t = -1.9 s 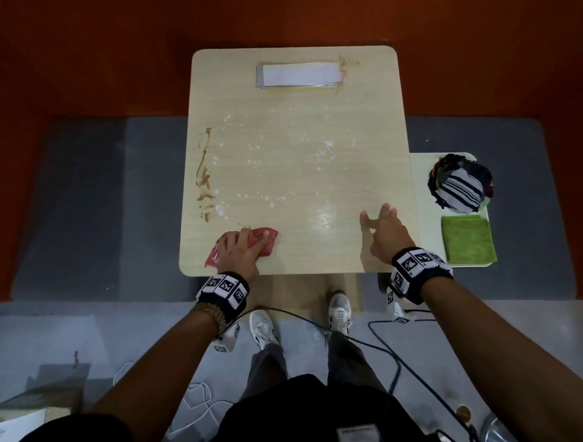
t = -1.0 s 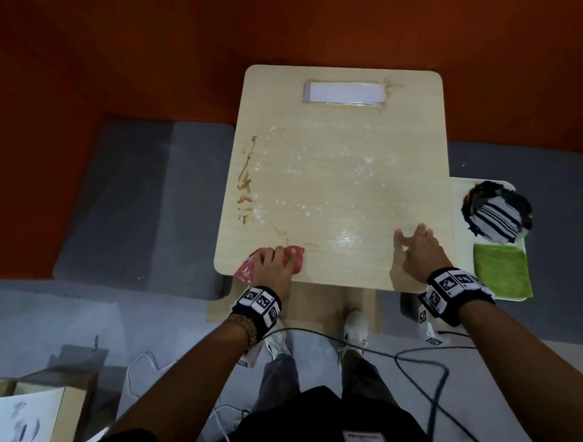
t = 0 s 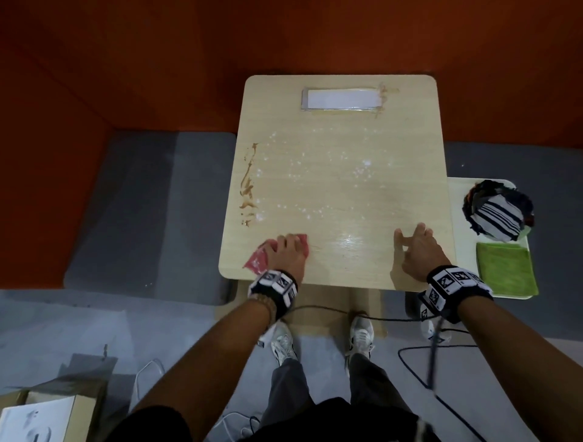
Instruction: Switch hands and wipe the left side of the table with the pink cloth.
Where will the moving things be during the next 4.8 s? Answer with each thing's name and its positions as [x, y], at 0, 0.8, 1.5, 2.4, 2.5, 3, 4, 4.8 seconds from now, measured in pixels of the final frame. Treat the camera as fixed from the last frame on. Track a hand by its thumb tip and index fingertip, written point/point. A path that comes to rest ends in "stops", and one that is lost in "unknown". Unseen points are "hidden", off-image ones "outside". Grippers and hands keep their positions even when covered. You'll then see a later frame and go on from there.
pink cloth: [277, 252] [287, 257] [252, 228] [277, 263] [275, 261] [272, 263] [250, 225] [243, 212]
left hand: [292, 259]/[292, 237] [301, 267]/[304, 243] [267, 233]/[259, 219] [290, 267]/[285, 243] [287, 266]/[282, 243] [289, 287]/[285, 265] [262, 239]/[261, 212] [254, 220]/[254, 196]

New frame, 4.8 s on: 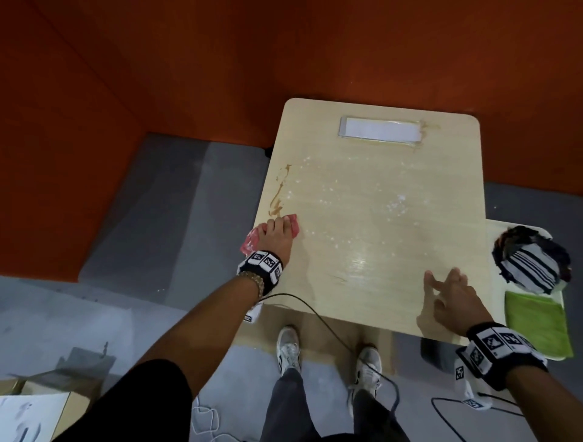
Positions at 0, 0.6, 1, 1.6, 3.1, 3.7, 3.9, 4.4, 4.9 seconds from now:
pink cloth: [271, 233] [299, 277] [278, 282] [279, 273] [350, 282] [342, 286] [360, 279] [325, 296] [336, 301]
left hand: [281, 243]/[283, 218] [313, 298]/[318, 260] [285, 310]/[296, 277] [273, 307]/[296, 274] [266, 272]/[239, 261] [297, 285]/[277, 244] [299, 289]/[277, 246] [297, 290]/[276, 246] [291, 291]/[277, 247]
right hand: [441, 303]/[428, 274] [441, 302]/[428, 273] [445, 305]/[428, 273] [446, 304]/[428, 274] [343, 299]/[347, 272] [344, 306]/[340, 290] [359, 302]/[361, 291] [321, 310]/[322, 302] [338, 320]/[332, 308]

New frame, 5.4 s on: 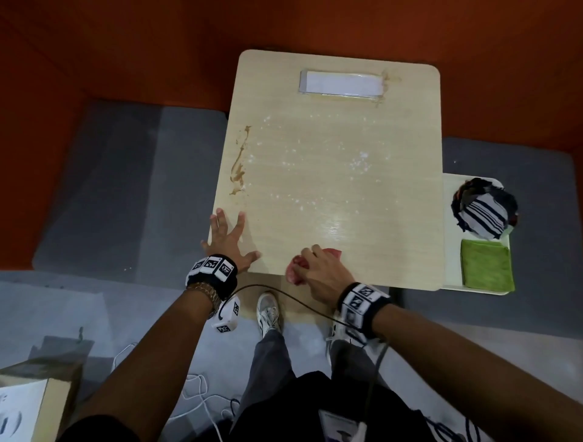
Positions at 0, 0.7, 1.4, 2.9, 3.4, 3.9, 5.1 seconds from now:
pink cloth: [308, 266] [369, 260] [322, 257] [399, 281] [387, 276] [374, 267] [362, 225]
left hand: [260, 255]/[241, 213] [266, 258]/[244, 215] [267, 258]/[244, 215] [270, 258]/[258, 216] stops
right hand: [317, 286]/[306, 274] [368, 281]/[362, 265] [327, 276]/[322, 263] [400, 298]/[388, 287] [389, 296]/[384, 285] [371, 287]/[368, 276] [362, 243]/[357, 229]

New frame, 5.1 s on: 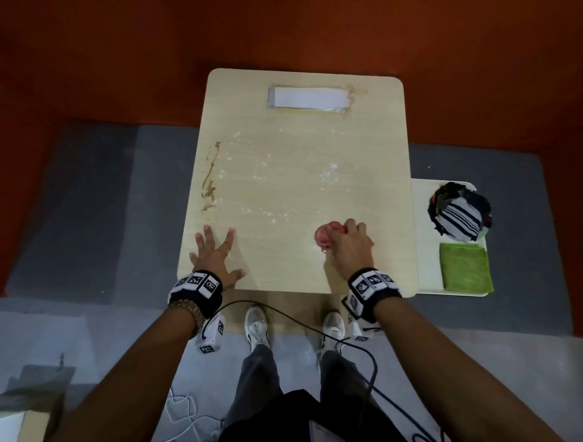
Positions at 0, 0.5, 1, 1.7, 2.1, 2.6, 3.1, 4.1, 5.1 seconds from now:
pink cloth: [334, 235] [320, 224] [298, 232] [280, 207] [270, 236] [245, 246] [242, 241] [213, 214] [208, 191]
left hand: [244, 272]/[230, 229] [244, 271]/[230, 228] [245, 272]/[224, 229] [242, 272]/[223, 228] [243, 273]/[221, 228] [244, 273]/[214, 229] [242, 271]/[198, 230] [236, 272]/[198, 225] [238, 271]/[198, 225]
right hand: [335, 253]/[330, 239] [320, 236]/[315, 226] [299, 245]/[295, 235] [277, 219]/[274, 209] [266, 247]/[264, 238] [244, 260]/[241, 250] [242, 254]/[239, 242] [215, 220]/[211, 213] [211, 199]/[207, 188]

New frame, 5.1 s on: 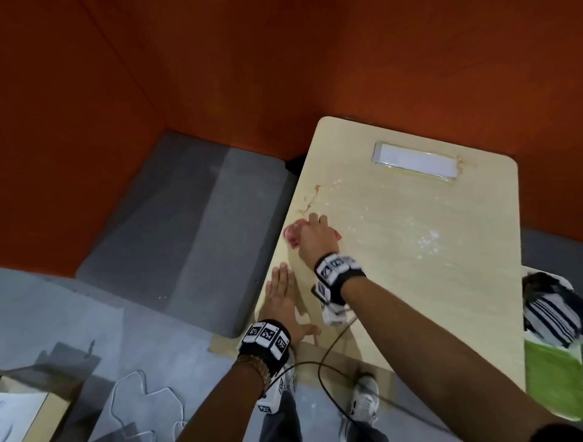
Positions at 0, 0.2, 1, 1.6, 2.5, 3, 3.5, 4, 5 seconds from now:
pink cloth: [303, 234] [302, 255] [311, 203] [317, 197] [318, 195] [319, 192] [323, 193] [331, 193] [355, 185]
left hand: [321, 326]/[288, 266] [312, 311]/[286, 258] [317, 290]/[292, 233] [323, 280]/[301, 217] [322, 279]/[301, 219] [321, 280]/[301, 219] [322, 280]/[302, 220] [352, 267]/[338, 213] [353, 271]/[336, 210]
right hand: [306, 243]/[301, 230] [305, 264]/[300, 252] [308, 213]/[310, 201] [313, 206]/[316, 196] [316, 204]/[315, 193] [317, 201]/[318, 187] [321, 203]/[323, 190] [328, 203]/[330, 191] [360, 188]/[351, 181]

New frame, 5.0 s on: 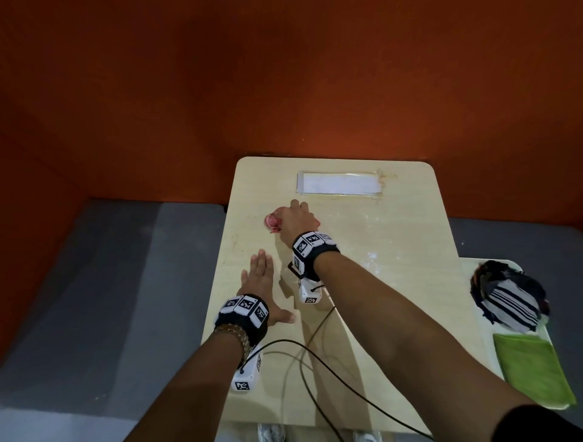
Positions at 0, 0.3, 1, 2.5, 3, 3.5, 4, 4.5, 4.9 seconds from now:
pink cloth: [282, 222] [310, 217] [371, 225] [337, 238] [319, 243] [295, 277] [271, 240] [266, 232] [262, 242]
left hand: [295, 319]/[267, 254] [295, 318]/[267, 259] [296, 319]/[267, 262] [303, 324]/[274, 270] [303, 324]/[273, 269] [283, 334]/[266, 280] [272, 333]/[252, 280] [272, 338]/[252, 283] [272, 341]/[254, 273]
right hand: [288, 225]/[279, 218] [314, 223]/[306, 217] [378, 234]/[368, 223] [341, 245]/[335, 240] [322, 250]/[318, 245] [297, 285]/[294, 284] [277, 247]/[272, 251] [271, 238]/[271, 235] [269, 247]/[265, 247]

